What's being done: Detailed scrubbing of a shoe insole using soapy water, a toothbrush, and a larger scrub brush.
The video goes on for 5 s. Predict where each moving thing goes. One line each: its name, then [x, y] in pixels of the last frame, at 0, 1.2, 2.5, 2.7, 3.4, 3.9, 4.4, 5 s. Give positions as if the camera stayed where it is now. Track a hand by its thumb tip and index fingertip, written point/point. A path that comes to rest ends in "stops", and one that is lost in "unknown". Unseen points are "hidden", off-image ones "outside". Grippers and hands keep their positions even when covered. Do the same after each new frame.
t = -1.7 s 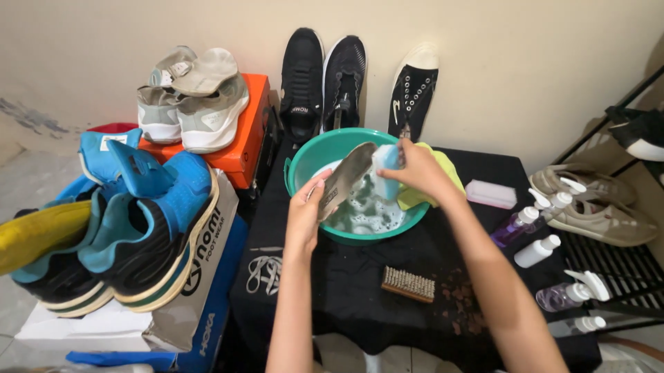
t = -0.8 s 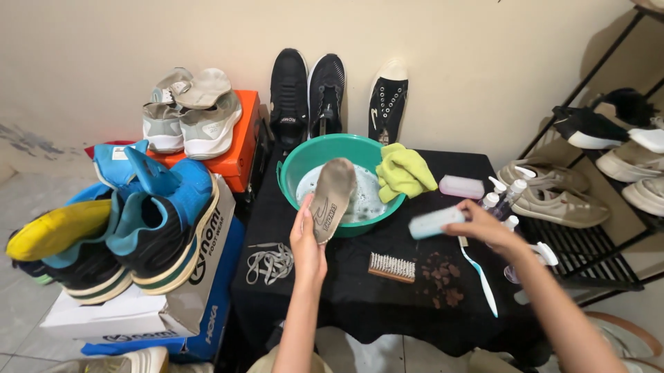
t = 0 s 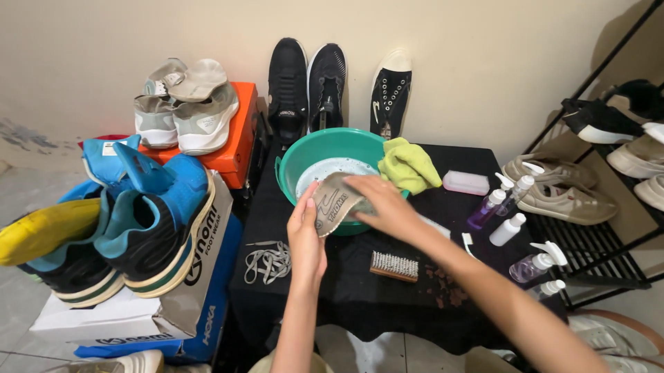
worn shoe insole: [335, 202] [315, 199] [323, 187] [327, 186] [327, 187] [328, 187] [328, 180] [340, 196]
left hand: [312, 199]/[313, 182] [292, 207]/[291, 194] [252, 194]/[277, 194] [290, 200]/[289, 200] [281, 204]/[286, 202] [285, 204]/[284, 200] [270, 197]/[294, 210] [317, 203]/[330, 209]
right hand: [357, 216]/[345, 180] [354, 195]/[341, 189] [359, 181]/[359, 164] [370, 179]/[367, 170] [373, 168]/[370, 165] [371, 167]/[369, 164] [367, 170]/[366, 167] [363, 157]/[359, 143]

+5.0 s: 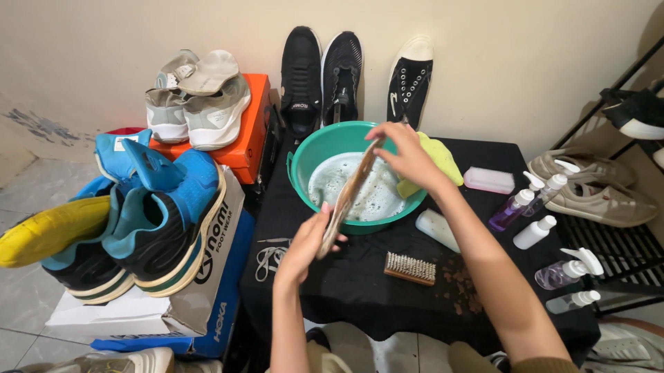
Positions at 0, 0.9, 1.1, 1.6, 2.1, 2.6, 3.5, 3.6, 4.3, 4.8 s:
worn shoe insole: [349, 195] [343, 216] [339, 214] [337, 213] [339, 219] [340, 216] [334, 211] [336, 213] [327, 207] [328, 206]
wooden scrub brush: [410, 268] [410, 268] [410, 268] [410, 263] [362, 201] [354, 195] [349, 204] [358, 183] [360, 189] [352, 195]
left hand: [324, 203]/[338, 208] [338, 211]/[330, 192] [335, 211]/[326, 192] [332, 209]/[322, 191] [328, 208]/[327, 193] [327, 208]/[327, 194] [322, 204]/[321, 192] [322, 203]/[322, 190] [313, 199]/[309, 185] [315, 198]/[310, 184]
right hand: [374, 153]/[369, 138] [456, 222]/[462, 222] [417, 266]/[422, 251] [428, 279]/[425, 251] [367, 219]/[364, 184] [345, 214]/[334, 189] [340, 220]/[345, 195] [352, 192]/[360, 174] [354, 198]/[361, 176] [343, 206]/[349, 186]

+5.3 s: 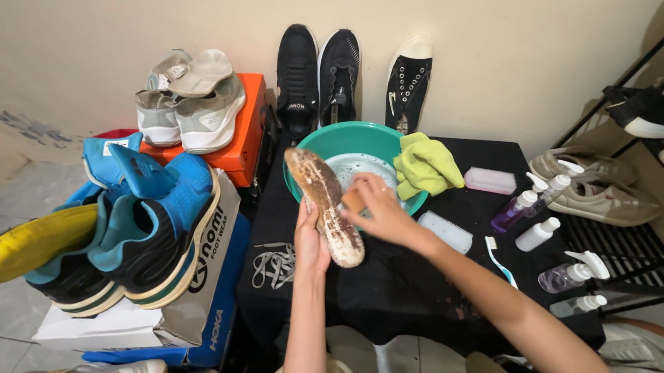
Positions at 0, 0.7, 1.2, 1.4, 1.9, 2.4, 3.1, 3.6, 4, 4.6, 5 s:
worn shoe insole: [327, 206] [324, 203] [322, 204] [318, 201] [321, 200] [327, 186] [315, 183] [317, 184] stops
wooden scrub brush: [352, 201] [354, 194] [367, 181] [354, 203] [365, 188] [357, 192] [362, 195] [372, 191] [375, 187] [367, 197] [368, 190]
left hand: [311, 202]/[305, 187] [308, 201]/[302, 185] [307, 199]/[299, 184] [305, 198]/[297, 182] [307, 196]/[294, 184] [333, 203]/[317, 183] [321, 199]/[302, 182] [319, 199]/[298, 180] stops
right hand: [343, 214]/[350, 193] [346, 204]/[355, 182] [359, 195]/[362, 173] [344, 219]/[353, 187] [355, 197]/[368, 174] [343, 204]/[352, 182] [350, 206]/[355, 184] [364, 200]/[371, 181] [360, 195]/[370, 179] [357, 204]/[367, 187] [356, 197]/[369, 182]

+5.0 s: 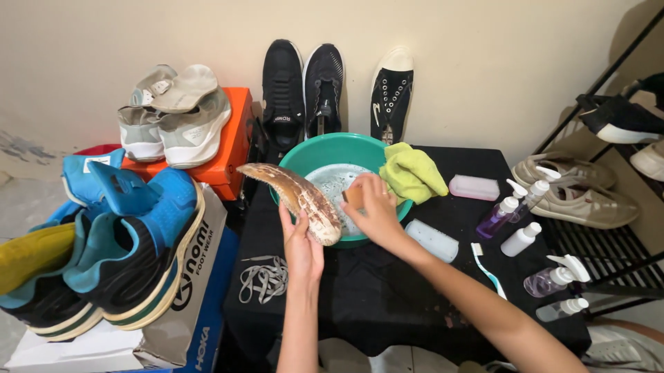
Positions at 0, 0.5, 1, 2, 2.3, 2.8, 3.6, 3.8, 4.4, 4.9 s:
worn shoe insole: [300, 197] [299, 197] [299, 195] [318, 193] [324, 205] stops
wooden scrub brush: [353, 197] [338, 213] [356, 195] [352, 204] [361, 202] [351, 208] [367, 181] [351, 195] [347, 194] [356, 175]
left hand: [301, 211]/[280, 194] [303, 210]/[283, 191] [300, 208]/[278, 191] [315, 206]/[304, 188] [313, 205]/[311, 189] [326, 208]/[324, 191] [318, 207]/[312, 190] [317, 205]/[305, 192] [316, 208]/[314, 192] [316, 208]/[315, 193]
right hand: [341, 205]/[353, 189] [328, 225]/[333, 204] [343, 202]/[354, 186] [342, 215]/[346, 194] [349, 211]/[360, 186] [339, 219]/[346, 194] [357, 183]/[365, 174] [340, 198]/[347, 187] [336, 198]/[343, 189] [348, 177]/[356, 168]

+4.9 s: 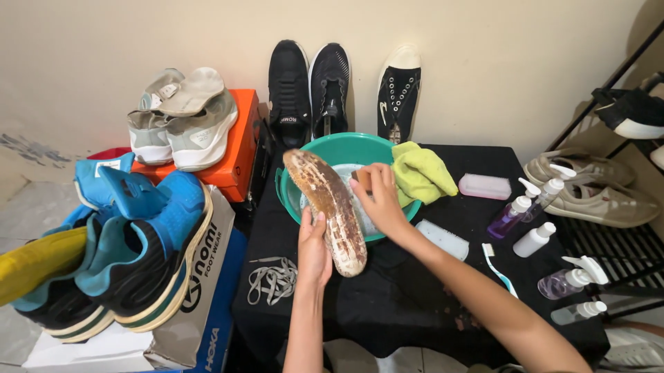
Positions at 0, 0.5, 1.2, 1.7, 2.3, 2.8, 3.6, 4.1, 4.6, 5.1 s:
wooden scrub brush: [362, 180] [374, 185] [362, 213] [373, 171] [369, 170] [364, 175] [353, 171] [349, 187] [362, 179] [351, 194]
left hand: [322, 213]/[320, 198] [313, 213]/[309, 200] [329, 217]/[309, 195] [324, 214]/[307, 194] [327, 213]/[305, 198] [324, 211]/[303, 198] [327, 212]/[310, 196] [316, 210]/[295, 194] [322, 206]/[299, 191] [324, 213]/[306, 196]
right hand: [354, 182]/[361, 174] [401, 154]/[364, 176] [366, 224]/[366, 200] [374, 156]/[371, 174] [373, 165]/[366, 168] [364, 172]/[359, 165] [356, 187]/[355, 162] [353, 198]/[351, 172] [361, 185]/[363, 163] [351, 207]/[343, 181]

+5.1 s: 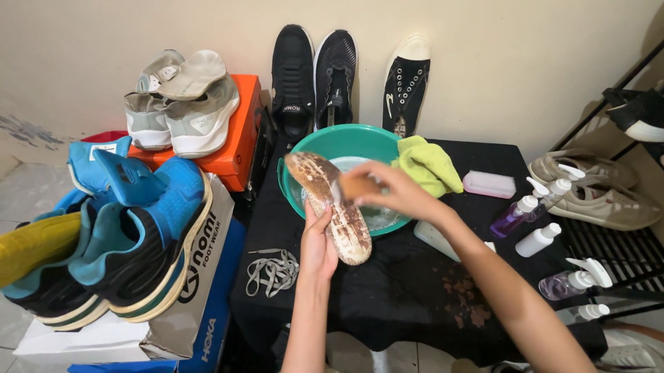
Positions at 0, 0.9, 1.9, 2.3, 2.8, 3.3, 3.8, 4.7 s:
worn shoe insole: [331, 205] [330, 205] [334, 208] [333, 210] [333, 206] [335, 203] [336, 210] [335, 222]
wooden scrub brush: [356, 186] [358, 177] [366, 180] [364, 195] [367, 177] [360, 163] [361, 192] [352, 183]
right hand: [355, 201]/[348, 173] [356, 194]/[350, 164] [364, 198]/[363, 168] [363, 212]/[359, 184] [364, 194]/[362, 166] [361, 178]/[359, 150] [361, 191]/[353, 175] [354, 198]/[344, 174]

